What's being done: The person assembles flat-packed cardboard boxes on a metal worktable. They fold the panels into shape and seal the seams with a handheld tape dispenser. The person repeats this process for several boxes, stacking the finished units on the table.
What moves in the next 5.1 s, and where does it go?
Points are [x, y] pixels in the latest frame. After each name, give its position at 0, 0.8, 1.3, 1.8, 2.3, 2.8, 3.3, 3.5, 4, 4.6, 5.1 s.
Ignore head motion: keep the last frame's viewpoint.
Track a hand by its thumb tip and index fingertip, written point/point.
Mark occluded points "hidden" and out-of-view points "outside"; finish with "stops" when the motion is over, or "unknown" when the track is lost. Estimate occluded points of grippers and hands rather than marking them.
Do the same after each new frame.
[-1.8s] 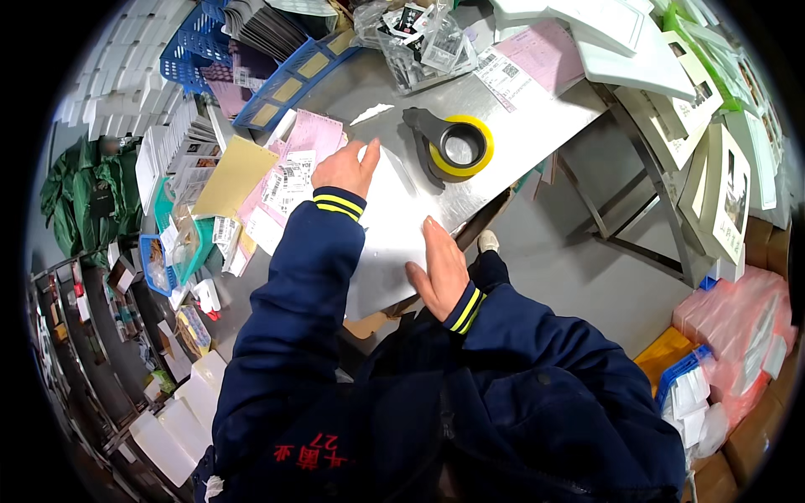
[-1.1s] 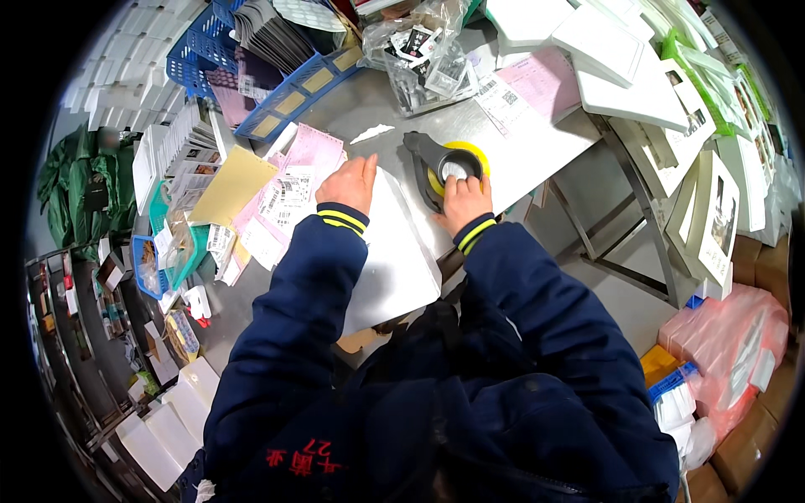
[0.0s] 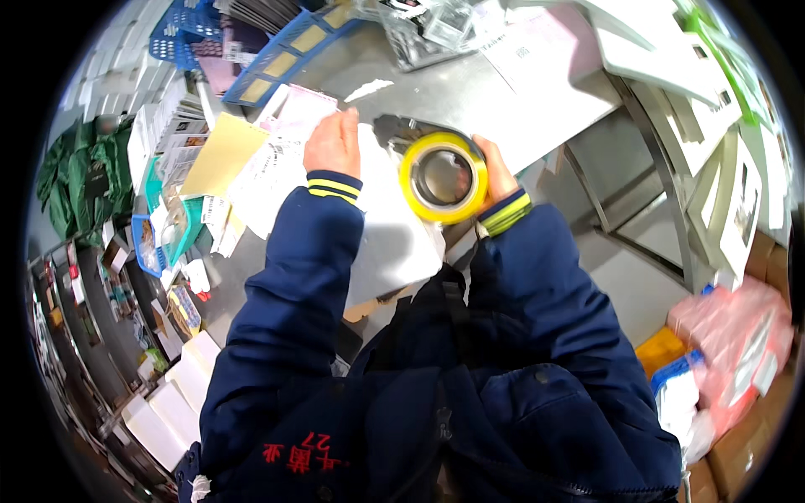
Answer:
white foam box: [392, 226] [397, 207] [363, 208] [392, 200] [385, 209] [388, 219] [378, 229] [353, 216] [373, 205] [380, 210] [336, 226]
black tape dispenser with yellow roll: [439, 171] [482, 314] [460, 315] [441, 158] [449, 305] [402, 155] [458, 316] [444, 314] [443, 186] [462, 316] [458, 124]
left hand: [353, 114]/[349, 123] [405, 218]/[385, 185] [311, 108]/[298, 132] [392, 175]/[380, 140] [389, 142]/[390, 126] [376, 174]/[350, 143] [376, 171]/[385, 157] [282, 119]/[279, 129] [384, 218]/[372, 184] [377, 222]/[363, 194] [422, 254]/[397, 219]
right hand: [479, 133]/[461, 152] [515, 303]/[491, 293] [496, 310]/[472, 297] [475, 118]/[463, 129] [486, 297]/[464, 290] [435, 119]/[418, 132] [493, 307]/[469, 296] [485, 306]/[458, 296] [484, 150]/[464, 160] [480, 324]/[484, 305] [411, 209]/[416, 178]

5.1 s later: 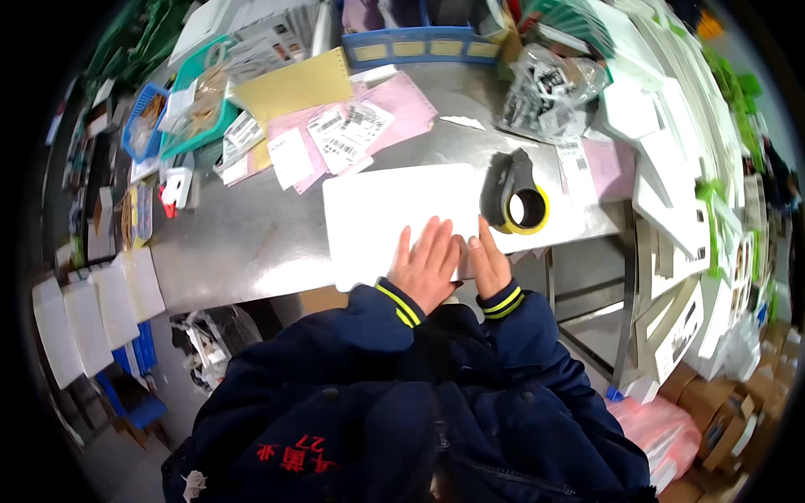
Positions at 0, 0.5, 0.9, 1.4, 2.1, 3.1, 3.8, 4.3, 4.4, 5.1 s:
white foam box: [396, 220] [390, 209] [411, 218] [202, 278] [152, 279] stops
left hand: [453, 280]/[453, 242] [466, 261]/[466, 233] [355, 248]/[338, 239] [209, 323]/[214, 316] [229, 305]/[229, 294] [412, 362]/[416, 346] [298, 155]/[269, 149] [280, 156]/[280, 158] [279, 162]/[279, 162] [250, 150]/[243, 152]
right hand: [473, 241]/[480, 218] [306, 257]/[313, 249] [482, 222]/[481, 199] [208, 251]/[197, 230] [170, 336]/[170, 328] [483, 438]/[480, 428] [350, 299]/[350, 286] [360, 238]/[358, 228] [359, 228]/[356, 219] [377, 174]/[379, 173]

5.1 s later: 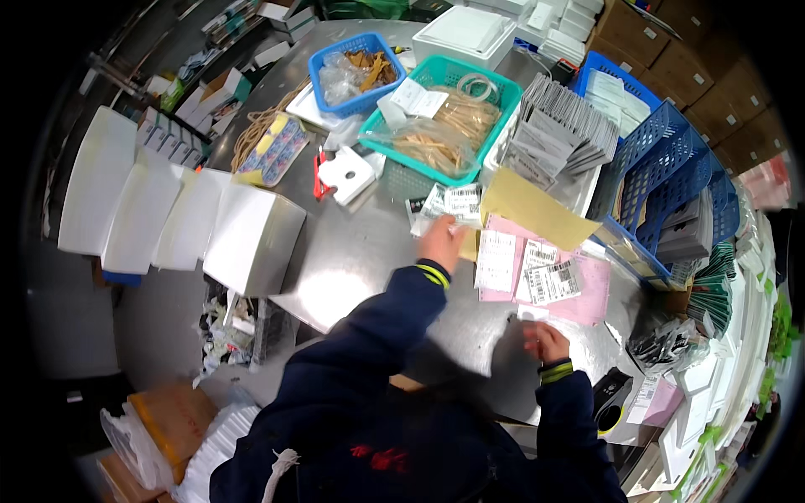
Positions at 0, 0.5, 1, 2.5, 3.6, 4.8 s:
stack of pink and yellow forms: [547, 274] [547, 274] [547, 274] [551, 272] [563, 286] [565, 296]
bunch of barcode labels: [455, 204] [455, 204] [455, 204] [474, 217] [498, 238] [498, 238]
long handwritten paper slip: [418, 98] [419, 103] [434, 101] [434, 101] [434, 101] [416, 290]
left hand: [461, 228]/[451, 222] [392, 99]/[406, 84] [420, 134]/[428, 118] [465, 222]/[454, 200] [423, 198]/[422, 191] [371, 308]/[383, 299]
right hand: [538, 331]/[535, 326] [493, 402]/[489, 397] [543, 314]/[539, 319] [563, 302]/[562, 287] [550, 305]/[561, 289] [451, 280]/[423, 267]

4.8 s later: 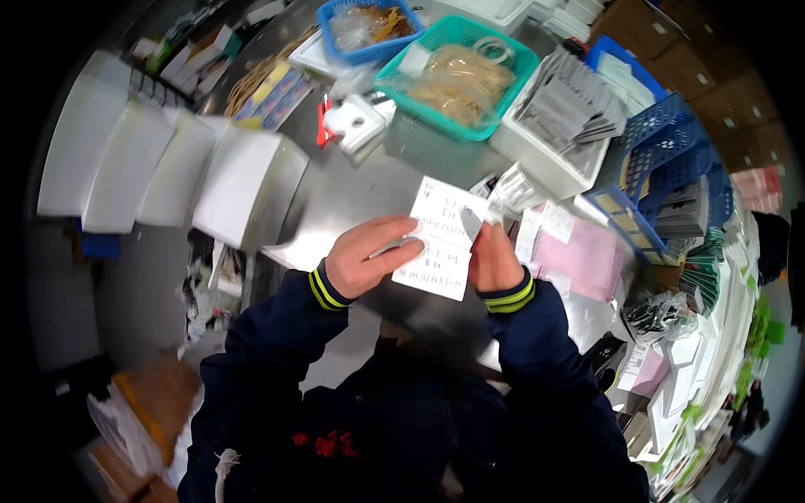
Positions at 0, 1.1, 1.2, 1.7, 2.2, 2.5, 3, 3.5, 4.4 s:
long handwritten paper slip: [440, 236] [246, 351] [248, 342] [205, 281] [151, 322] [137, 407] [115, 407] [78, 333] [86, 144]
short white paper slip: [414, 59] [414, 59] [414, 59] [323, 127] [224, 244] [168, 372] [126, 344] [104, 327] hidden
left hand: [398, 251]/[418, 240] [272, 343]/[279, 337] [266, 329]/[273, 329] [234, 305]/[239, 308] [194, 322]/[199, 312] [169, 389]/[170, 375] [144, 394]/[144, 386] [106, 334]/[108, 329] [122, 169]/[126, 170]
right hand: [484, 225]/[451, 212] [263, 323]/[255, 303] [285, 240]/[286, 225] [410, 58]/[436, 54] [215, 227]/[212, 224] [164, 372]/[164, 362] [138, 382]/[142, 380] [101, 326]/[104, 325] [124, 141]/[129, 139]

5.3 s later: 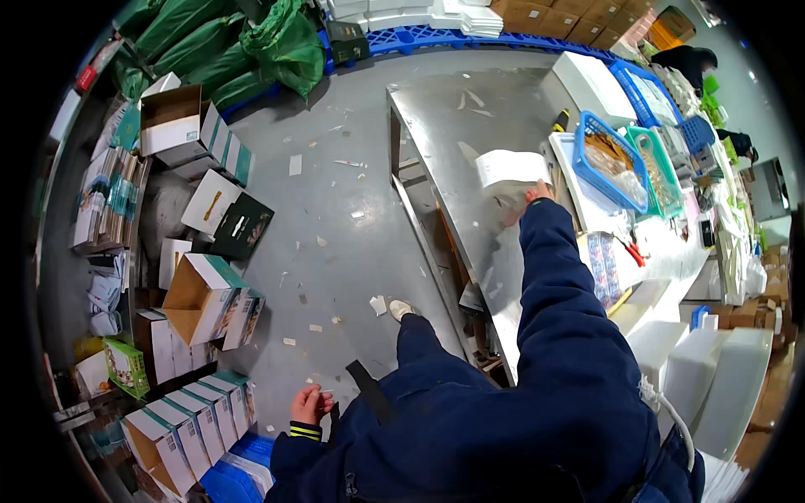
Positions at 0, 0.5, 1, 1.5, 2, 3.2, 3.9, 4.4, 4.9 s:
slim silver utility knife: [351, 163] [351, 163] [351, 163] [351, 163] [351, 163] [351, 163] [349, 164] [326, 153] [357, 105]
left hand: [314, 390]/[317, 387] [321, 447]/[324, 441] outside outside [254, 434]/[256, 432] [250, 231]/[239, 243] [281, 165]/[282, 159] [286, 169]/[286, 171] [279, 176]/[279, 178]
right hand: [537, 176]/[529, 186] [275, 297]/[278, 300] [268, 456]/[272, 453] [289, 488]/[296, 479] [325, 466]/[329, 456] [337, 167]/[342, 172] [356, 169]/[358, 167] [324, 158]/[324, 168] [350, 116]/[342, 124]

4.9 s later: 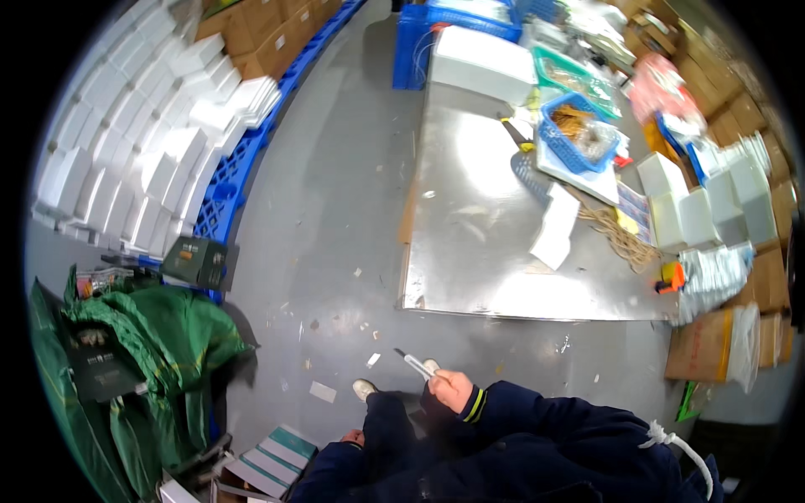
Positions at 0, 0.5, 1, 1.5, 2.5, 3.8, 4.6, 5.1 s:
slim silver utility knife: [415, 363] [506, 248] [513, 178] hidden hidden hidden hidden hidden
large blue perforated tray: outside outside outside outside outside [602, 498] outside outside
left hand: [362, 431]/[360, 430] [360, 375]/[361, 372] [432, 359]/[433, 357] [516, 370]/[512, 367] [608, 471]/[605, 470] [634, 493]/[634, 482] [617, 488]/[614, 486] [612, 489]/[608, 486]
right hand: [432, 379]/[434, 391] [513, 259]/[502, 265] [511, 426]/[504, 426] [536, 493]/[532, 489] outside outside outside outside

